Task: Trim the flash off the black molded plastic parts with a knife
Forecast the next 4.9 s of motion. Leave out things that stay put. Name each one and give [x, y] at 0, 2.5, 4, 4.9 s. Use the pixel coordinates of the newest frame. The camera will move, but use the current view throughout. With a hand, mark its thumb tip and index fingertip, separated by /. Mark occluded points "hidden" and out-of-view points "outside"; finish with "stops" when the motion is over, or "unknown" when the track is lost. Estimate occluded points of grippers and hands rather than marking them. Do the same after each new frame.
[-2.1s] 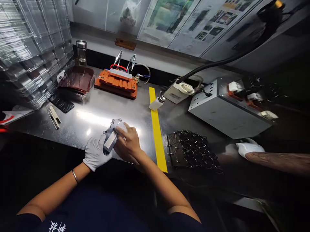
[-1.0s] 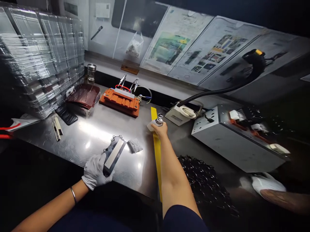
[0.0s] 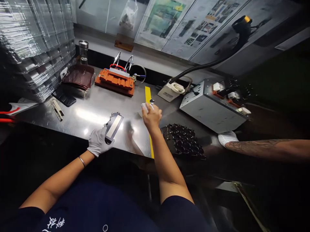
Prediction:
black molded plastic part: [114, 128] [113, 137] [107, 151] [108, 150]
folded gray-white cloth: [146, 107] [135, 121] stops
slim trimming knife: [56, 111] [134, 126] [129, 141] [126, 148]
left hand: [112, 139]/[106, 127] [110, 150]/[116, 145] [109, 156]/[113, 157] [108, 155]/[114, 156]
right hand: [139, 110]/[141, 107] [133, 129]/[129, 130] [123, 137]/[124, 141] [119, 144]/[123, 150]

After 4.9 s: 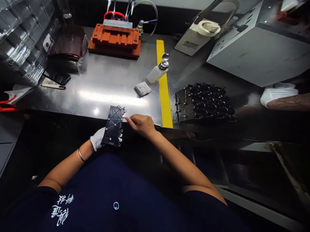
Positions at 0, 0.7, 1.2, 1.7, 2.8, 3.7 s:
black molded plastic part: [114, 126] [114, 126] [116, 127] [116, 127] hidden [90, 145]
slim trimming knife: [133, 121] [135, 122] [136, 128] [137, 128] [108, 147] [117, 145]
right hand: [125, 118]/[131, 124] [127, 119]/[132, 126] [128, 122]/[131, 130] [130, 122]/[130, 126] [105, 149]/[102, 144] [110, 145]/[111, 136]

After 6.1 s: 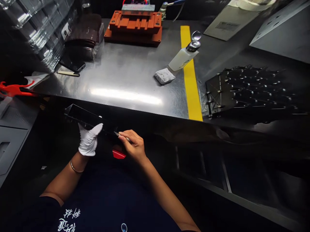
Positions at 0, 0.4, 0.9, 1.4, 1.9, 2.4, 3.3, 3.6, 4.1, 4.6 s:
black molded plastic part: hidden [98, 125] [109, 135] [102, 152] [107, 150] [109, 150] [115, 140] [116, 141] [116, 143] hidden
slim trimming knife: [124, 137] [121, 146] [129, 129] [136, 135] [135, 126] [135, 134] [146, 139] [146, 140] [139, 141] [143, 142]
right hand: [121, 135]/[119, 133] [120, 145]/[116, 144] [125, 128]/[122, 128] [132, 138]/[128, 137] [132, 125]/[127, 129] [125, 131]/[121, 132] [126, 146]/[139, 147] [126, 146]/[140, 148] [136, 140]/[135, 147] [131, 141]/[132, 147]

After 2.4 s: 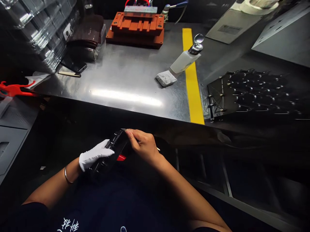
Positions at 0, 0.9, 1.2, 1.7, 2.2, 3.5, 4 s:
black molded plastic part: [109, 152] [115, 142] [117, 143] [117, 145] hidden [114, 147] [115, 138]
slim trimming knife: [136, 136] [147, 142] [147, 143] [139, 143] [144, 145] [135, 150] [150, 137]
left hand: [116, 151]/[119, 148] [115, 154]/[110, 133] [115, 155]/[111, 133] [112, 150]/[110, 138] unknown
right hand: [126, 133]/[122, 134] [126, 149]/[139, 149] [127, 149]/[140, 151] [137, 143]/[135, 150] [131, 144]/[133, 149] [126, 165]/[141, 158] [135, 135]/[130, 137]

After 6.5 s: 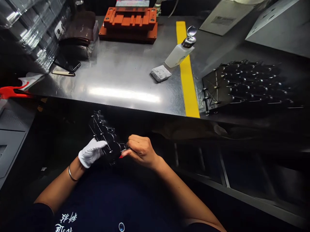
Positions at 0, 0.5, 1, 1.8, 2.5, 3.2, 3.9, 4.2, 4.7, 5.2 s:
black molded plastic part: [105, 136] [105, 144] [105, 130] [104, 135] [107, 135] [111, 143] [113, 145] [102, 131] [104, 133] [107, 138]
slim trimming knife: [130, 146] [147, 138] [134, 136] [129, 129] [133, 137] [138, 131] [139, 137] [132, 125] [124, 135] [127, 139]
left hand: [107, 142]/[111, 137] [104, 137]/[110, 148] [107, 138]/[108, 134] [106, 142]/[108, 137] [109, 139]/[112, 135] [107, 137]/[112, 135] [110, 139]/[117, 139] [99, 131]/[102, 127] [105, 137]/[110, 129] [104, 135]/[113, 130]
right hand: [121, 153]/[133, 153] [132, 143]/[131, 138] [124, 135]/[124, 127] [127, 131]/[129, 137] [120, 144]/[130, 145] [125, 137]/[129, 140] [130, 146]/[141, 151] [131, 127]/[125, 135] [121, 133]/[117, 138] [126, 141]/[120, 141]

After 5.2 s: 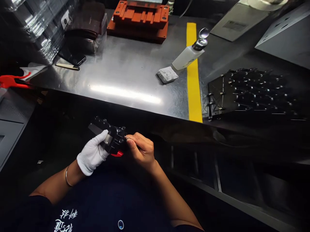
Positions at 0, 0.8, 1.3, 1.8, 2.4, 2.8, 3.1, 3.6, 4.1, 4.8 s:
black molded plastic part: [108, 135] [107, 135] [106, 140] [93, 129] [88, 129] [92, 130] [93, 130] [100, 136] [100, 134] [100, 132]
slim trimming knife: [130, 138] [129, 137] [130, 126] [123, 139] [123, 138] [135, 129] [129, 135] [127, 133] [122, 144] [138, 142]
left hand: [105, 133]/[115, 128] [107, 135]/[116, 130] [106, 137]/[107, 136] [105, 135]/[105, 128] [106, 138]/[104, 128] [107, 139]/[106, 133] [108, 140]/[106, 137] [110, 158]/[114, 159] [113, 156]/[115, 157] [110, 137]/[112, 134]
right hand: [129, 140]/[122, 140] [128, 137]/[122, 137] [128, 126]/[123, 129] [121, 139]/[120, 149] [121, 138]/[123, 151] [130, 131]/[130, 129] [128, 138]/[123, 140] [127, 134]/[118, 135] [120, 143]/[125, 148] [127, 140]/[125, 142]

